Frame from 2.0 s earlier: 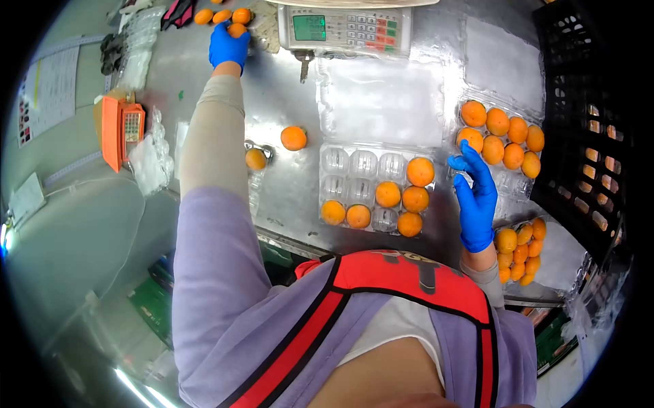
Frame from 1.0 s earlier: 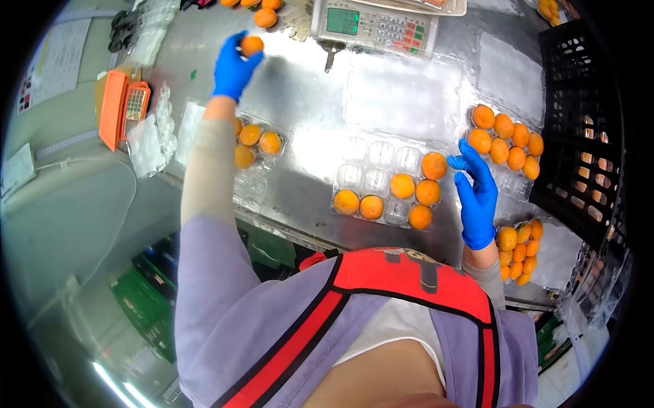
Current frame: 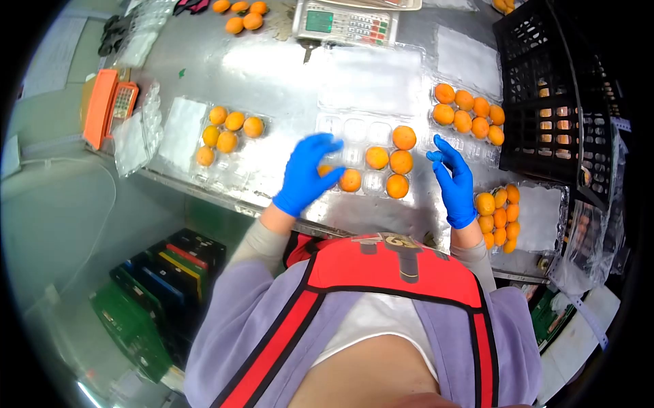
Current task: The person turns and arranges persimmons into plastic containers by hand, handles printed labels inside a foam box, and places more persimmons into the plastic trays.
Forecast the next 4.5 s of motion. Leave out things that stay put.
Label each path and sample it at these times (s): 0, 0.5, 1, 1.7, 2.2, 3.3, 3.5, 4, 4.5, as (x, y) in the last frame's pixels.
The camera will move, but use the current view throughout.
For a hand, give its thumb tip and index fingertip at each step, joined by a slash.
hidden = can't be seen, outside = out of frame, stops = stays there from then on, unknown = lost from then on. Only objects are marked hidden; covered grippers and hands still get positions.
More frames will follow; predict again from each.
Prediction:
orange persimmon: (398, 186) (398, 186) (400, 192) (421, 188) (403, 188) (385, 176) (387, 174) stops
left hand: (341, 170)/(340, 145) (397, 204)/(398, 177) (401, 207)/(397, 178) (403, 213)/(411, 192) (382, 158)/(382, 138) (382, 197)/(378, 146) (386, 200)/(376, 147) (383, 196)/(377, 146) (386, 198)/(383, 150)
right hand: (436, 166)/(438, 141) (424, 195)/(425, 169) (432, 204)/(434, 179) (420, 208)/(428, 157) (394, 215)/(429, 157) (401, 200)/(416, 160) (398, 193)/(406, 167) (410, 184)/(414, 165) (394, 197)/(409, 136)

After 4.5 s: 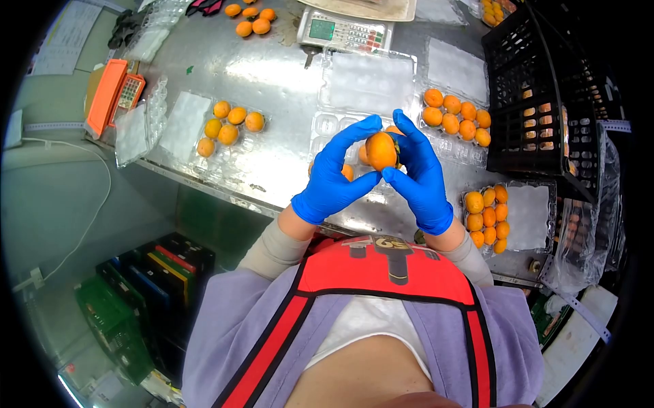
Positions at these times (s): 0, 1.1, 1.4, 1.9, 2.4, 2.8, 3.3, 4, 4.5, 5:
orange persimmon: (382, 151) (389, 155) (382, 148) (307, 92) (290, 68) (251, 49) (257, 40) (253, 44) stops
orange persimmon: (345, 172) (345, 172) (345, 172) (345, 172) (345, 172) (345, 172) (345, 172) (342, 173) (362, 167) (376, 167)
left hand: (378, 176)/(375, 128) (387, 174)/(390, 125) (381, 164)/(384, 119) (290, 94)/(315, 78) (272, 73)/(297, 64) (260, 49)/(242, 46) (273, 43)/(249, 29) (341, 183)/(345, 160) (365, 183)/(362, 145) (376, 189)/(374, 146)
right hand: (385, 173)/(399, 120) (401, 145)/(395, 125) (416, 136)/(407, 113) (411, 132)/(409, 110) (406, 129)/(404, 110) (410, 125)/(407, 106) (416, 125)/(414, 108) (397, 150)/(393, 128) (384, 177)/(384, 152) (399, 145)/(389, 144)

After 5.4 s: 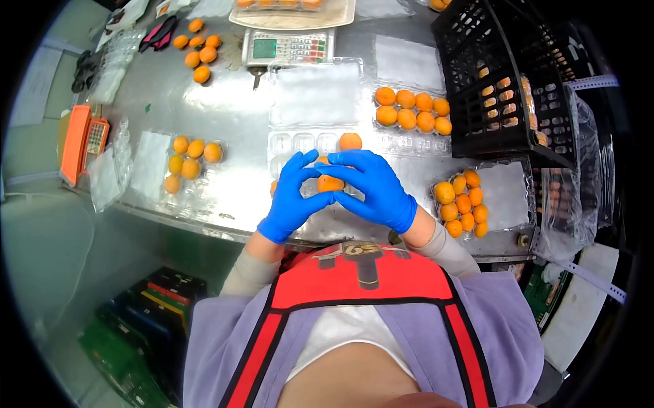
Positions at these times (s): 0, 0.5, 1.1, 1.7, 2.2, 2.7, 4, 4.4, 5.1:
orange persimmon: (330, 183) (354, 168) (390, 134) (383, 138) stops
yellow-orange persimmon: (277, 189) (277, 189) (277, 189) (280, 190) (281, 185) (320, 172) (313, 160) (322, 161) (321, 165)
left hand: (332, 197)/(323, 172) (338, 186)/(327, 157) (284, 180)/(274, 159) (287, 195)/(276, 166) (286, 198)/(277, 172) (320, 193)/(313, 151) (319, 185)/(292, 128) (326, 189)/(294, 127) (324, 188)/(308, 130)
right hand: (339, 194)/(327, 169) (353, 181)/(360, 158) (384, 142)/(395, 131) (385, 153)/(391, 137) (361, 163)/(362, 144) (332, 188)/(326, 139) (335, 177)/(350, 114) (328, 175)/(336, 119) (328, 185)/(337, 130)

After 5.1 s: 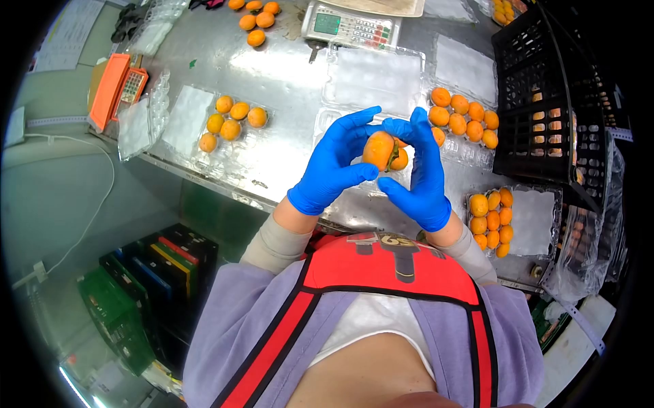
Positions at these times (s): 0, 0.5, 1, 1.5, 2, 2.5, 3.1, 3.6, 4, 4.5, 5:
yellow-orange persimmon: (380, 151) (383, 151) (382, 148) (374, 137) (374, 127) (374, 131) (386, 140) (379, 134) (387, 135) (460, 139) (489, 160)
left hand: (379, 176)/(372, 113) (384, 176)/(371, 116) (384, 173)/(372, 115) (381, 158)/(374, 108) (381, 160)/(360, 97) (378, 163)/(364, 106) (379, 166)/(375, 113) (381, 162)/(364, 109) (388, 155)/(369, 117) (393, 170)/(391, 128) (367, 159)/(357, 123)
right hand: (382, 173)/(405, 120) (397, 136)/(403, 97) (408, 127)/(409, 95) (394, 137)/(375, 113) (410, 123)/(367, 116) (397, 123)/(372, 120) (381, 135)/(378, 130) (426, 128)/(404, 123) (391, 159)/(392, 136) (444, 151)/(458, 137) (479, 160)/(491, 161)

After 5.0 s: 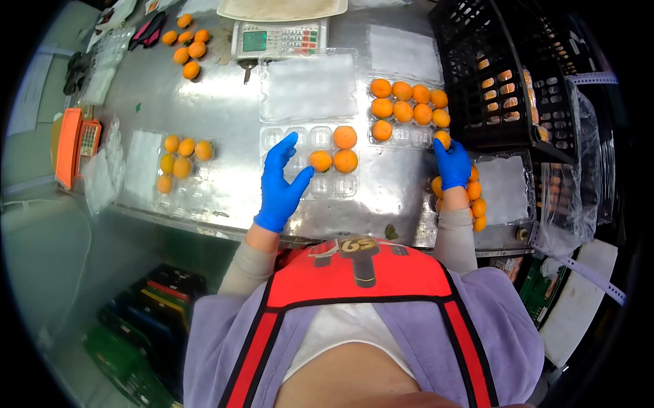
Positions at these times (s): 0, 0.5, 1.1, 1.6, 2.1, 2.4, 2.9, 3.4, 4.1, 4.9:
orange persimmon: (344, 138) (344, 138) (346, 135) (341, 143) (342, 147) (338, 146) (339, 136) (327, 142) (332, 142) (331, 139)
left hand: (311, 171)/(293, 138) (320, 176)/(313, 148) (349, 141)/(343, 131) (354, 159)/(340, 127) (328, 143)/(337, 126) (330, 146)/(335, 124) (324, 148)/(311, 105) (322, 162)/(321, 112) (337, 161)/(319, 116) (323, 155)/(312, 125)
right hand: (433, 142)/(447, 139) (429, 136)/(443, 127) (371, 152)/(374, 138) (362, 130)/(335, 129) (364, 134)/(336, 133) (360, 133)/(335, 133) (340, 154)/(350, 112) (347, 167)/(365, 108) (345, 149)/(345, 121) (343, 156)/(342, 128)

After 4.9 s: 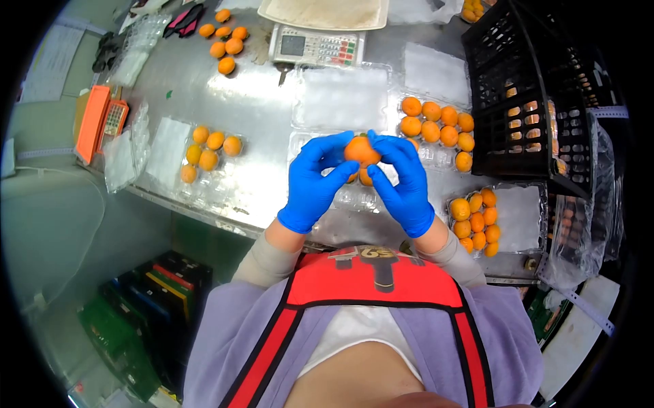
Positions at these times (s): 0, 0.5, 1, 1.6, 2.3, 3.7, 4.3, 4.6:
orange persimmon: (363, 152) (374, 165) (457, 168) (448, 159) stops
white foam box lid with printed labels: (581, 329) (581, 329) (581, 329) (581, 329) (569, 363) (575, 333) (562, 365) outside
left hand: (354, 167)/(346, 137) (359, 174)/(359, 154) (331, 198)/(333, 180) (335, 229)/(340, 211) (350, 254)/(357, 241) (427, 309)/(429, 296) (445, 303)/(449, 291) (471, 301)/(477, 292)
right hand: (372, 170)/(375, 144) (372, 180)/(381, 148) (448, 173)/(468, 159) (478, 212)/(495, 200) (543, 381)/(550, 388) (554, 381)/(562, 388) (543, 395)/(549, 399) outside

